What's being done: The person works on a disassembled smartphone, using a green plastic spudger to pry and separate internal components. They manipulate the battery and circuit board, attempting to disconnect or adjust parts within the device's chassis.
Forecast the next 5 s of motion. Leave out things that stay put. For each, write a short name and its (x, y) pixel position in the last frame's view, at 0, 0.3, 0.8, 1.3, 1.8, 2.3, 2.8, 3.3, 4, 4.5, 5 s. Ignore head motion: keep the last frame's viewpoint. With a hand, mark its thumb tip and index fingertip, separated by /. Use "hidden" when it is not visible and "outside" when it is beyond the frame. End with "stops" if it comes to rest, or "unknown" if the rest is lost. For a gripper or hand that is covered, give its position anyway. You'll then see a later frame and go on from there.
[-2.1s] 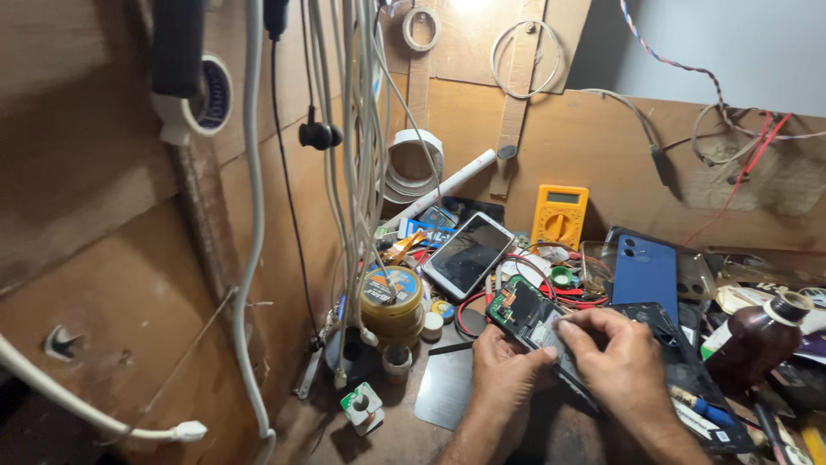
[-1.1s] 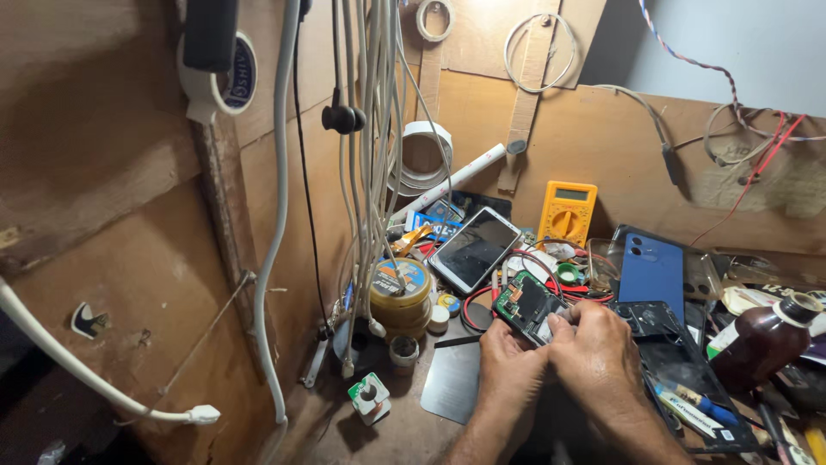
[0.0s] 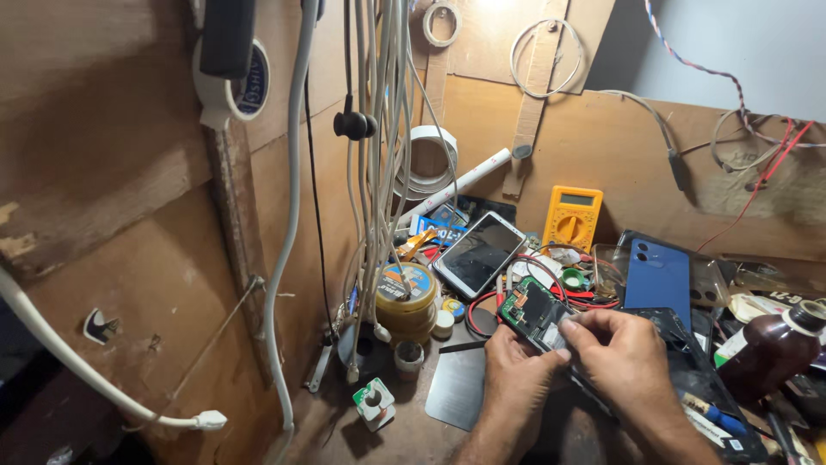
right hand: (568, 326)/(575, 328) (558, 325)/(575, 328) (555, 325)/(571, 326) (565, 326)/(571, 324) (567, 328)/(572, 322) (557, 326)/(567, 322) (570, 328)/(568, 323) (561, 334)/(567, 326) (563, 336)/(570, 326) (561, 337)/(567, 329) (593, 339)/(596, 329)

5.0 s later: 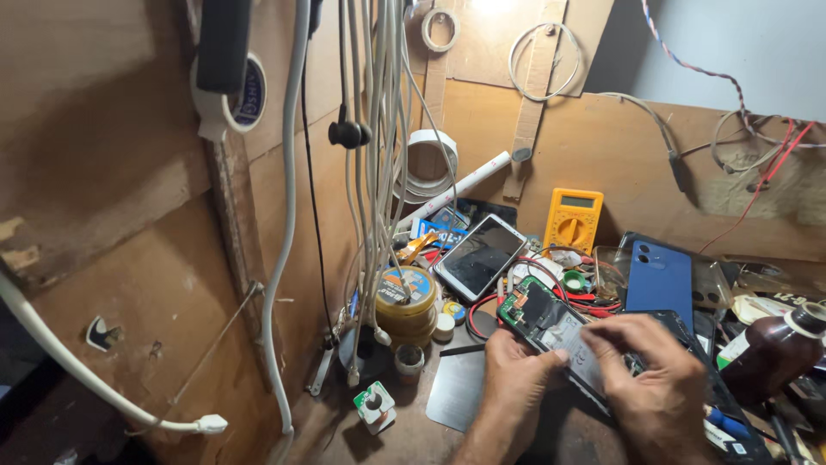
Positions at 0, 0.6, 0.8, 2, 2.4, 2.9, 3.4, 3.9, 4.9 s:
disassembled smartphone with exposed battery: (565, 342) (567, 362) (580, 382) (584, 382) (582, 382) (584, 384) (578, 388) (579, 390) (579, 397)
left hand: (565, 352)/(550, 331) (555, 345)/(544, 305) (568, 355)/(555, 308) (584, 364)/(578, 313) (580, 364)/(571, 315) (576, 364)/(573, 326) (547, 331)/(568, 330) (552, 326)/(567, 330) (546, 317)/(572, 341)
right hand: (591, 339)/(594, 329) (601, 357)/(622, 348) (593, 355)/(596, 319) (596, 320)/(602, 316) (593, 321)/(599, 315) (589, 319)/(596, 319) (586, 325)/(596, 326) (586, 324)/(595, 330) (576, 338)/(588, 335)

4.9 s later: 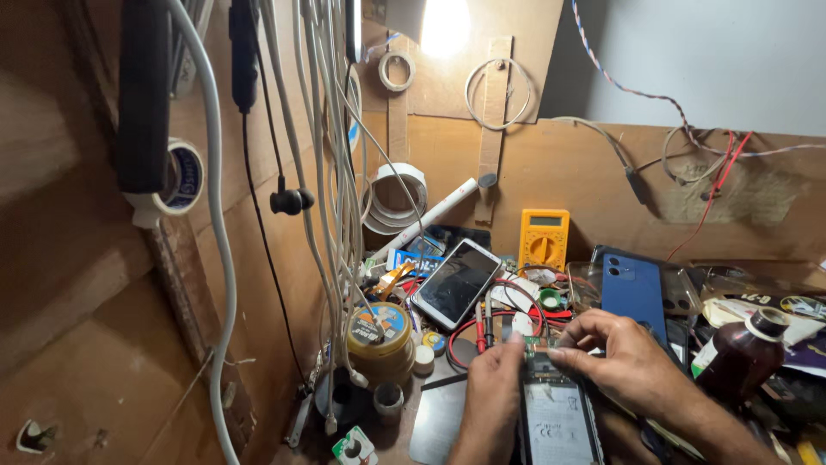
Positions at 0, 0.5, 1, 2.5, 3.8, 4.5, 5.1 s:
left hand: (518, 333)/(546, 354) (514, 341)/(540, 343) (511, 341)/(535, 338) stops
right hand: (548, 352)/(561, 347) (550, 341)/(565, 339) (546, 340)/(562, 337) (564, 358)/(566, 336) stops

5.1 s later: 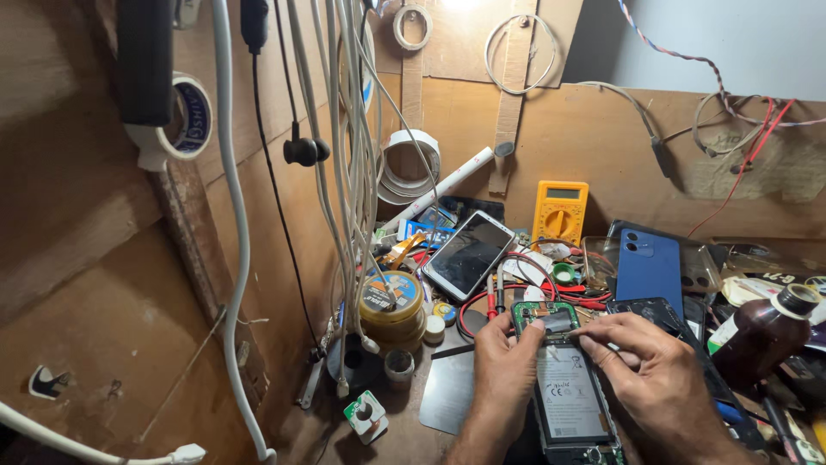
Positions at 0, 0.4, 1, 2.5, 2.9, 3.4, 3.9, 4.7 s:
right hand: (584, 342)/(583, 337) (592, 364)/(577, 336) (591, 329)/(590, 321) (587, 344)/(585, 337) (583, 354)/(573, 332) (577, 331)/(576, 320) (584, 334)/(574, 333) (576, 330)/(571, 335)

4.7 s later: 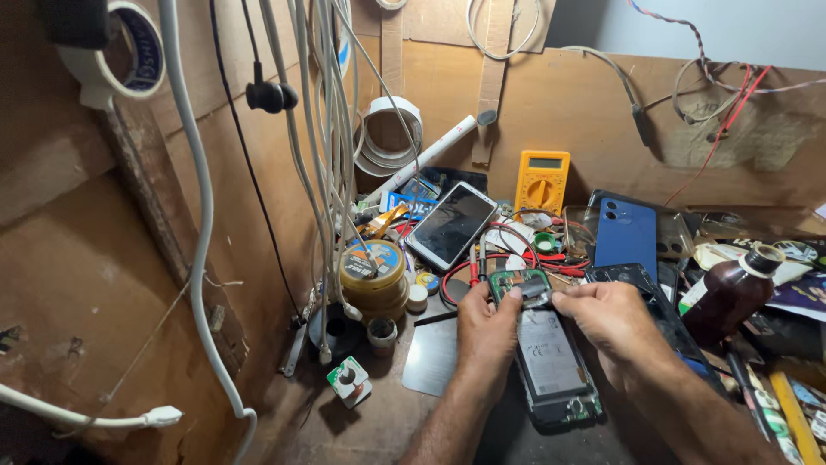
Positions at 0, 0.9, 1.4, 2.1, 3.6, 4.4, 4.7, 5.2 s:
disassembled smartphone with exposed battery: (546, 346) (551, 345) (549, 339) (545, 337) (526, 321) stops
black plastic phone midframe: (669, 323) (669, 323) (669, 323) (669, 323) (669, 323) (661, 319) (662, 317) (646, 316)
left hand: (518, 289)/(519, 288) (501, 280)/(532, 287) (505, 290)/(554, 288) (501, 290)/(535, 284) (470, 273)/(527, 268) (474, 274)/(530, 280) stops
right hand: (555, 297)/(551, 302) (593, 366)/(586, 335) (591, 365)/(592, 333) (598, 369)/(588, 342) (675, 373)/(671, 361) (659, 381)/(682, 381) (671, 401)/(657, 386) (628, 363)/(649, 362)

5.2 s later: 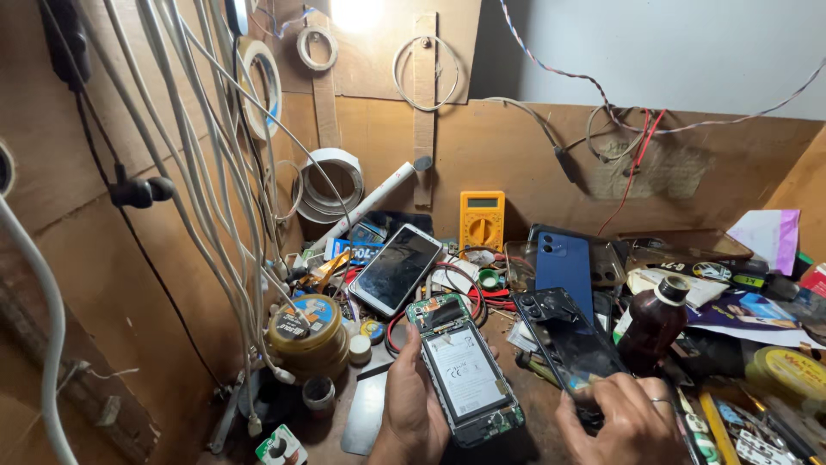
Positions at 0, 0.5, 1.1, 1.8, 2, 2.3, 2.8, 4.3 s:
black plastic phone midframe: (572, 353) (556, 358) (541, 369) stops
blade tool with white and blue handle: hidden hidden (624, 414) (625, 407) (632, 409) (646, 405) (705, 385) (552, 383)
left hand: (410, 323)/(463, 323) (411, 325)/(463, 325) (412, 324)/(466, 322) (394, 320)/(469, 314) (393, 320)/(471, 309) (387, 316)/(470, 299) (395, 326)/(457, 306) (401, 324)/(462, 312)
right hand: (567, 398)/(585, 396) (542, 409)/(561, 401) (636, 423)/(642, 412) (637, 424)/(649, 411) (635, 418)/(654, 404) (668, 405)/(670, 393) (685, 395)/(681, 385) (540, 371)/(541, 368)

